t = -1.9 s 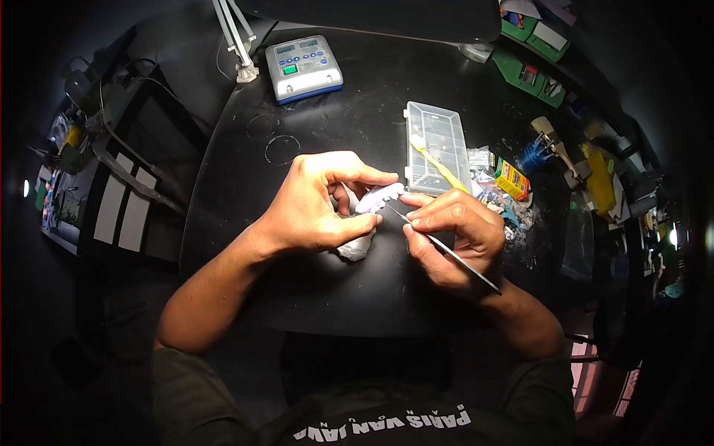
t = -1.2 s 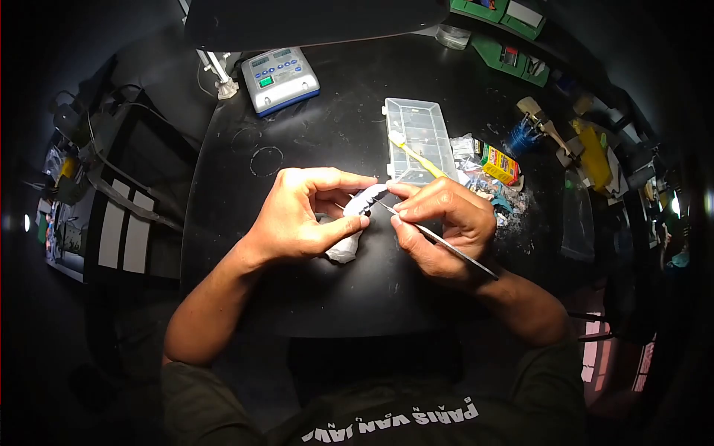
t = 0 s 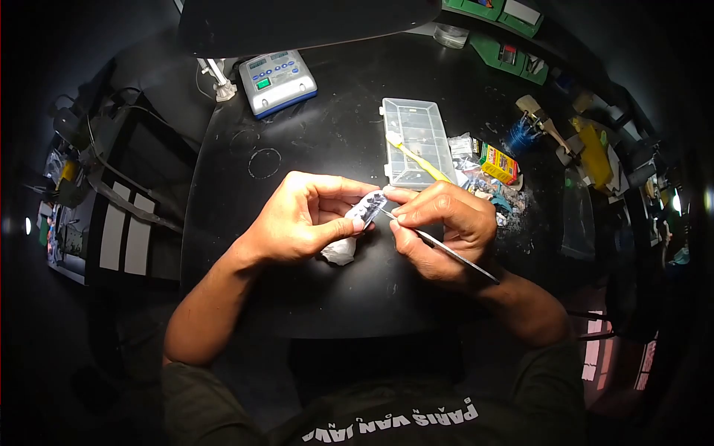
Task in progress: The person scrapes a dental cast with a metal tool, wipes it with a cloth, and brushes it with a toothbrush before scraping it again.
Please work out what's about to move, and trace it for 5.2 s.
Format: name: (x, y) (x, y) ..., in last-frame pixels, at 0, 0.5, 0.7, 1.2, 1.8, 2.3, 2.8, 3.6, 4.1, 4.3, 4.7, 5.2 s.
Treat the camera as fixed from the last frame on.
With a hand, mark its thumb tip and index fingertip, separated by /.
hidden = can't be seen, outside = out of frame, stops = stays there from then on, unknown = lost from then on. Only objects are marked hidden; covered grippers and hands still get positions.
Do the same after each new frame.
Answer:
pale blue dental cast: (367, 209) (366, 208) (369, 211) (371, 211) (379, 212) (379, 212) (380, 212) (379, 213) (379, 216) stops
left hand: (362, 226)/(379, 193) (363, 227)/(379, 193) (363, 227)/(378, 195) (363, 227)/(377, 195) (374, 232)/(382, 194) (375, 235)/(382, 195) (374, 236)/(382, 196) (376, 235)/(384, 196) (378, 241)/(386, 200) stops

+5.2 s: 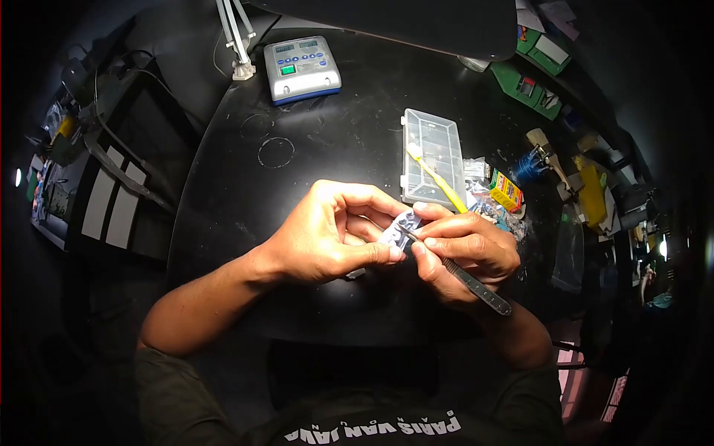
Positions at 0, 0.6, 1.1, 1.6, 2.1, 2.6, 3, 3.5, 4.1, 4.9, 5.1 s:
pale blue dental cast: (400, 231) (400, 229) (400, 229) (398, 231) (397, 230) (391, 213) (325, 208) (341, 219) (337, 204) (359, 175) (378, 194)
metal scraping tool: (452, 266) (454, 265) (452, 266) (450, 267) (453, 268) (458, 262) (421, 291) (409, 276) (441, 260) (449, 256) (446, 254)
crumpled white tissue: (355, 273) (355, 273) (355, 273) (355, 273) (355, 273) (355, 273) (350, 248) (356, 241) (363, 227) (371, 243) (371, 243)
left hand: (396, 256)/(407, 216) (394, 253)/(408, 214) (394, 253)/(408, 214) (398, 253)/(407, 218) (393, 250)/(406, 215) (386, 234)/(397, 199) (339, 250)/(352, 220) (358, 263)/(340, 231) (373, 246)/(360, 185) (360, 193)/(366, 143) (371, 216)/(376, 150)
right hand: (417, 248)/(426, 244) (419, 248)/(430, 242) (417, 250)/(426, 241) (412, 248)/(421, 244) (415, 247)/(426, 243) (422, 243)/(434, 239) (382, 267)/(385, 264) (379, 265)/(376, 261) (401, 242)/(406, 241) (418, 222)/(424, 220) (425, 220)/(423, 214)

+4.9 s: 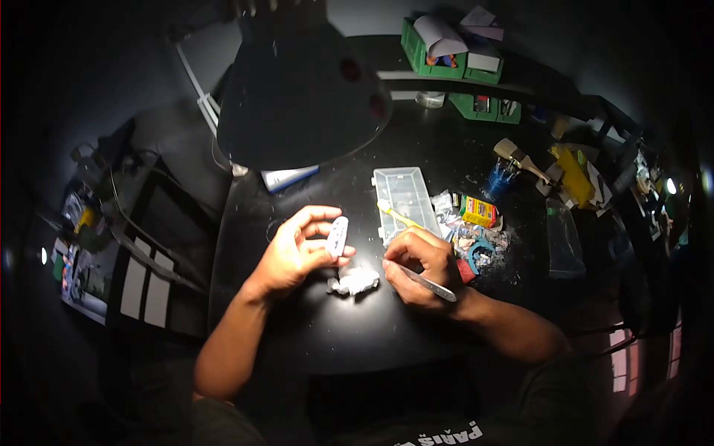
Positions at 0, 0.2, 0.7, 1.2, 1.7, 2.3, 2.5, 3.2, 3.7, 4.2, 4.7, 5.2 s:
pale blue dental cast: (337, 237) (352, 248) (364, 273) (364, 276) (370, 271) (371, 267) (372, 261) (379, 250) (376, 252) (379, 247) (364, 243) (354, 237)
metal scraping tool: (422, 281) (418, 280) (399, 286) (381, 287) (388, 282) (402, 290) (406, 285) (424, 269) (422, 268) (428, 273) (438, 268) (429, 264)
left hand: (338, 251)/(338, 212) (349, 265)/(344, 216) (362, 287)/(352, 255) outside/(547, 407) unknown
right hand: (390, 261)/(392, 258) (393, 258)/(389, 254) (381, 270)/(376, 260) (364, 276)/(371, 264) (370, 272)/(378, 261) (384, 263)/(383, 257) (388, 258)/(387, 249) (398, 245)/(394, 238) (394, 248)/(389, 236) (394, 246)/(393, 225) (428, 230)/(407, 242) (388, 244)/(391, 245)

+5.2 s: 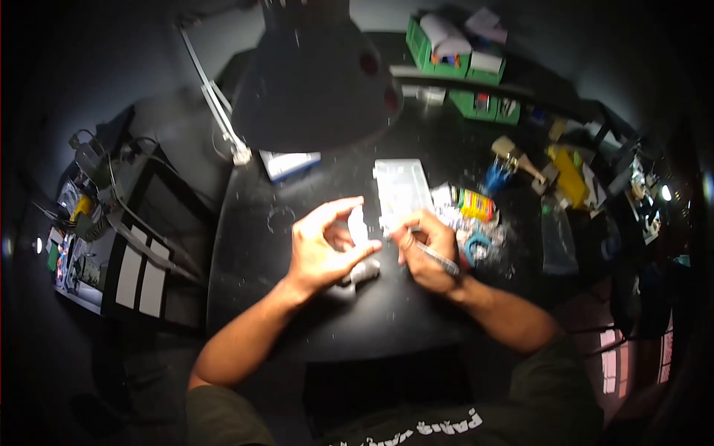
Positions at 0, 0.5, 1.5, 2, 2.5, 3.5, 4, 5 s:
pale blue dental cast: (357, 225) (348, 216) (346, 214) (350, 220) (360, 229) (373, 235) (374, 239) (364, 237)
metal scraping tool: (430, 253) (411, 256) (410, 252) (407, 254) (422, 258) (421, 254) (421, 261) (418, 264)
left hand: (379, 247)/(361, 200) (369, 233)/(348, 191) (361, 232)/(343, 192) (368, 235)/(351, 192) (374, 249)/(361, 204) (376, 255)/(376, 215) (373, 254)/(380, 221) (365, 251)/(367, 222)
right hand: (390, 233)/(393, 234) (384, 248)/(389, 239) (393, 248)/(394, 244) (390, 240)/(392, 235) (388, 240)/(395, 232) (396, 248)/(401, 240) (391, 252)/(395, 247) (390, 252)/(394, 249)

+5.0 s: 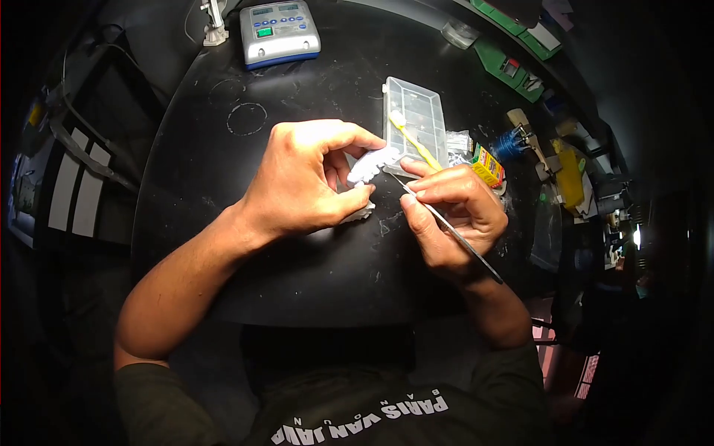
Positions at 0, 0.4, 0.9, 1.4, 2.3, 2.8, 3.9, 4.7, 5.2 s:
pale blue dental cast: (371, 165) (374, 171) (376, 174) (377, 175) (376, 177) (374, 178) (377, 178) (376, 170) (331, 153)
metal scraping tool: (445, 224) (441, 227) (443, 230) (446, 227) (444, 232) (443, 230) (453, 226) (456, 228) (426, 248)
left hand: (366, 184)/(381, 145) (369, 191)/(382, 153) (370, 196)/(383, 156) (370, 196)/(384, 157) (368, 195)/(384, 157) (361, 194)/(387, 158) (370, 198)/(384, 160) (385, 203)/(390, 148) (316, 163)/(340, 162)
right hand: (407, 196)/(419, 195) (407, 198)/(416, 196) (406, 199)/(415, 197) (409, 198)/(420, 196) (407, 204)/(415, 202) (406, 205)/(411, 197) (413, 199)/(426, 200) (414, 200)/(428, 199) (384, 220)/(390, 219)

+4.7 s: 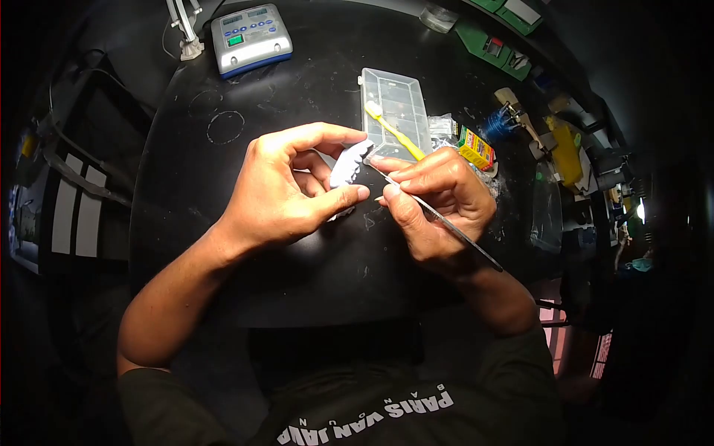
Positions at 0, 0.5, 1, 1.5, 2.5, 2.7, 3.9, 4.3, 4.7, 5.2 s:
pale blue dental cast: (349, 164) (302, 151) (300, 193) (300, 191) (306, 138) (310, 129) (353, 184) stops
metal scraping tool: (435, 215) (409, 239) (377, 254) (402, 246) (414, 209) (416, 211) (423, 224) (419, 227) (418, 231) (423, 232)
crumpled white tissue: hidden (321, 200) (322, 214) (329, 209) (326, 199) (326, 199) hidden hidden hidden hidden
left hand: (361, 196)/(362, 139) (287, 163)/(313, 160) (322, 229)/(298, 208) (323, 231)/(305, 207) (305, 169)/(326, 113) (319, 156)/(326, 91) (362, 226)/(369, 149) (363, 222)/(368, 150) (362, 219)/(367, 150) (366, 224)/(372, 152)
right hand: (388, 190)/(402, 188) (362, 213)/(367, 212) (349, 233)/(346, 221) (371, 216)/(374, 216) (376, 188)/(383, 190) (375, 186)/(381, 180) (379, 200)/(388, 199) (378, 201)/(384, 199) (376, 202)/(381, 202) (380, 206)/(387, 207)

